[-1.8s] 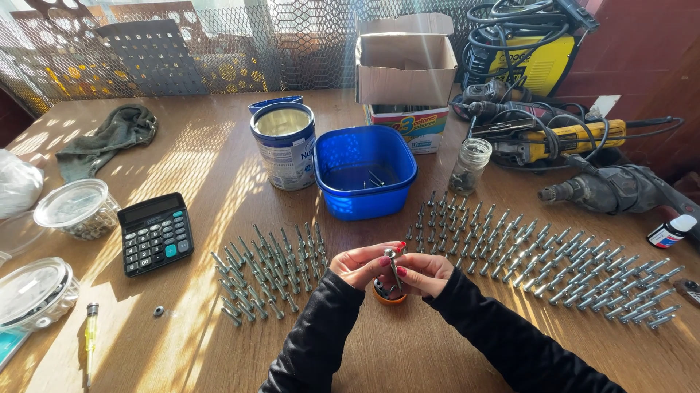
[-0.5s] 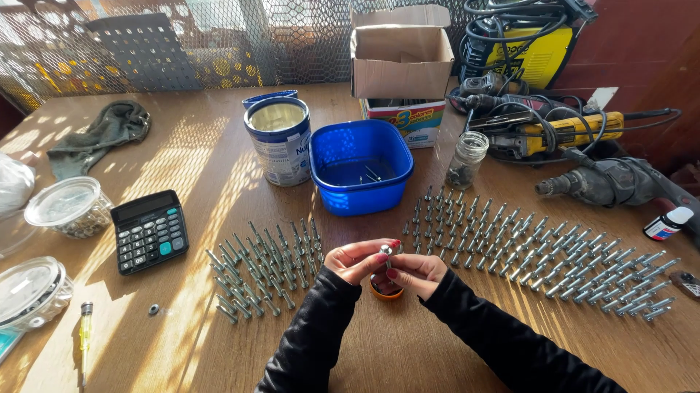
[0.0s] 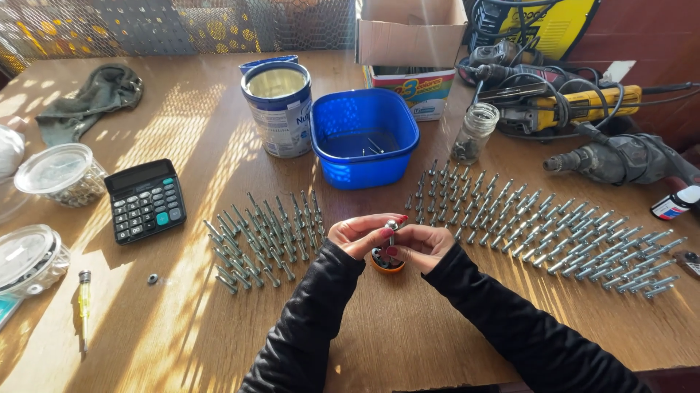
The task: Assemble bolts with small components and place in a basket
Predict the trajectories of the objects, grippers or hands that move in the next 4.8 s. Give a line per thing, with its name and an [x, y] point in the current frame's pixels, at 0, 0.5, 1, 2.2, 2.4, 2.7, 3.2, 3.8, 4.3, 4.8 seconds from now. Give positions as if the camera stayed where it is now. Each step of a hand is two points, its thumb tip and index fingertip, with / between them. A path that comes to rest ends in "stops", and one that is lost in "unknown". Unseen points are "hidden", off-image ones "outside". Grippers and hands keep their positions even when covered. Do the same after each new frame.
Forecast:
silver bolt with nut: [392, 234] [393, 229] [388, 227] [396, 165] [359, 114] [367, 147] hidden hidden hidden hidden
long silver bolt: [288, 271] [288, 271] [288, 271] [288, 271] [288, 271] [288, 271] [288, 271] [292, 278] [414, 197] [401, 199]
small metal nut: hidden hidden hidden hidden hidden hidden hidden hidden [393, 230] [385, 199]
left hand: [394, 229]/[396, 217] [395, 223]/[396, 212] [387, 218]/[389, 207] [384, 250]/[382, 246] [384, 245]/[385, 246] [385, 246]/[387, 240] [398, 239]/[401, 240] [402, 242]/[395, 239] [396, 238]/[394, 229] [383, 202]/[380, 192]
right hand: [386, 248]/[385, 240] [389, 242]/[385, 235] [386, 246]/[382, 238] [393, 188]/[393, 178] [370, 129]/[371, 117] [372, 133]/[369, 130] [280, 220]/[275, 219] [292, 281]/[296, 276] [416, 192]/[410, 191] [407, 208]/[408, 200]

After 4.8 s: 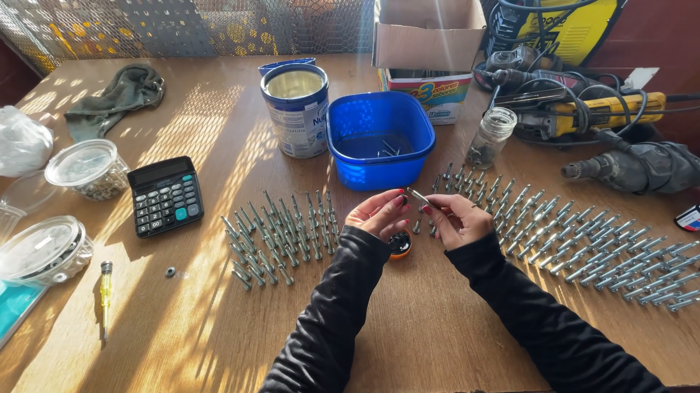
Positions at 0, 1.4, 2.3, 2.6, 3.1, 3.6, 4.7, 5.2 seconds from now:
long silver bolt: [420, 198] [422, 212] [417, 208] [417, 215] stops
small metal nut: [404, 198] [405, 211] [397, 207] [398, 216] stops
left hand: [402, 200]/[399, 191] [416, 221]/[407, 204] [405, 216]/[397, 198] [404, 224]/[400, 206] [404, 225]/[397, 210] [401, 221]/[397, 205] stops
right hand: [426, 207]/[427, 199] [441, 207]/[442, 204] [439, 210]/[436, 204] [442, 206]/[434, 220] [435, 205]/[429, 200] [438, 208]/[432, 224] [433, 210]/[428, 207] [428, 212]/[426, 207]

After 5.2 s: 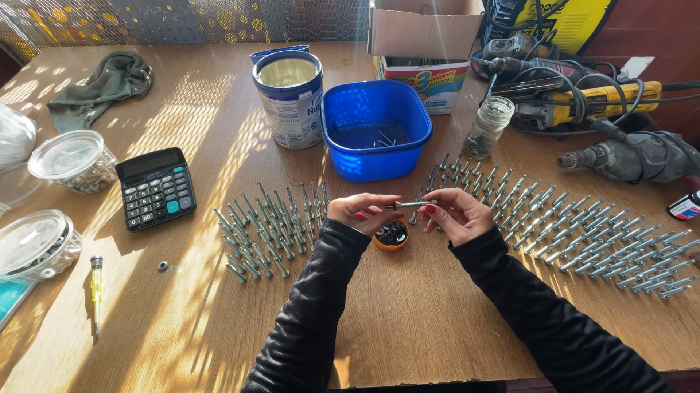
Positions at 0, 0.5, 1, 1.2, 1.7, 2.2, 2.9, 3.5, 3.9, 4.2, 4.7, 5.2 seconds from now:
right hand: [427, 204]/[425, 198] [426, 204]/[424, 194] [437, 197]/[432, 222] [424, 205]/[422, 201] [435, 201]/[429, 217] [429, 202]/[424, 203] [426, 204]/[424, 199] [425, 207]/[425, 196] [434, 198]/[429, 220] [422, 208]/[424, 197] [435, 198]/[429, 224] [425, 203]/[420, 204]

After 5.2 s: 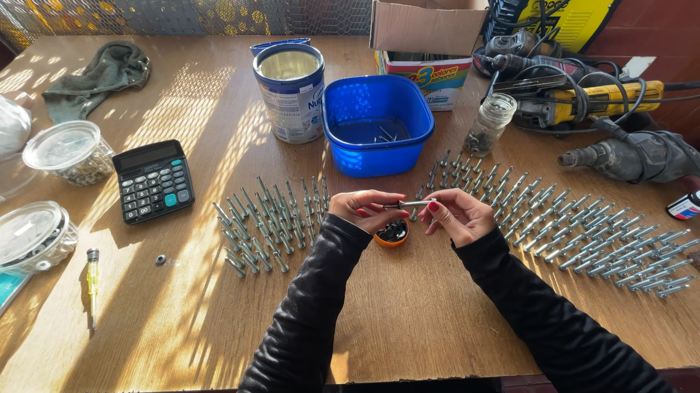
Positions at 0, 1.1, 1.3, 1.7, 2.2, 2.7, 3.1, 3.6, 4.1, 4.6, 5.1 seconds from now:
right hand: [428, 200]/[423, 201] [426, 205]/[426, 193] [428, 202]/[425, 199] [424, 207]/[425, 193] [429, 202]/[424, 216] [425, 205]/[425, 197] [429, 202]/[423, 200] [429, 203]/[425, 219] [426, 206]/[424, 201] [425, 206]/[422, 201] [430, 202]/[424, 218]

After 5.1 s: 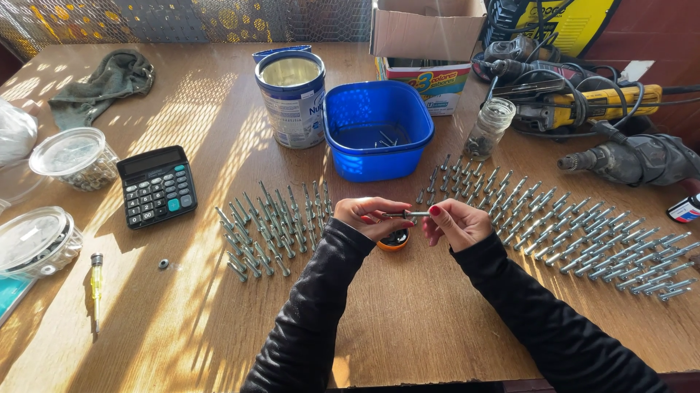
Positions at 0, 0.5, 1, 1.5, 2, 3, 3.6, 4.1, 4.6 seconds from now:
right hand: [431, 206]/[426, 222] [429, 208]/[425, 222] [425, 210]/[423, 206] [420, 215]/[423, 202] [432, 205]/[428, 228] [424, 211]/[422, 206] [420, 214]/[421, 201] [431, 207]/[426, 226] [428, 208]/[422, 215]

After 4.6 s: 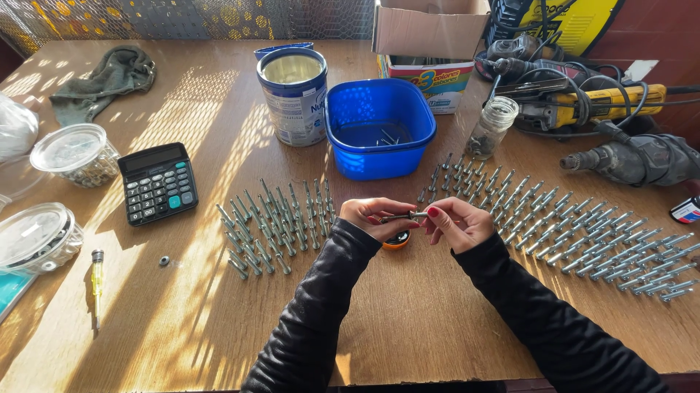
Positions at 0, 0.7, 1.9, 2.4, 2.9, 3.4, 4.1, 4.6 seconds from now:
long silver bolt: [408, 216] [409, 213] [406, 217] [422, 213] [419, 210] stops
left hand: [419, 226]/[414, 204] [417, 223]/[411, 202] [420, 226]/[415, 206] [429, 225]/[424, 208] [422, 212]/[421, 201] stops
right hand: [431, 207]/[425, 214] [428, 210]/[425, 209] [426, 211]/[423, 214] [438, 206]/[431, 221] [420, 223]/[410, 217] stops

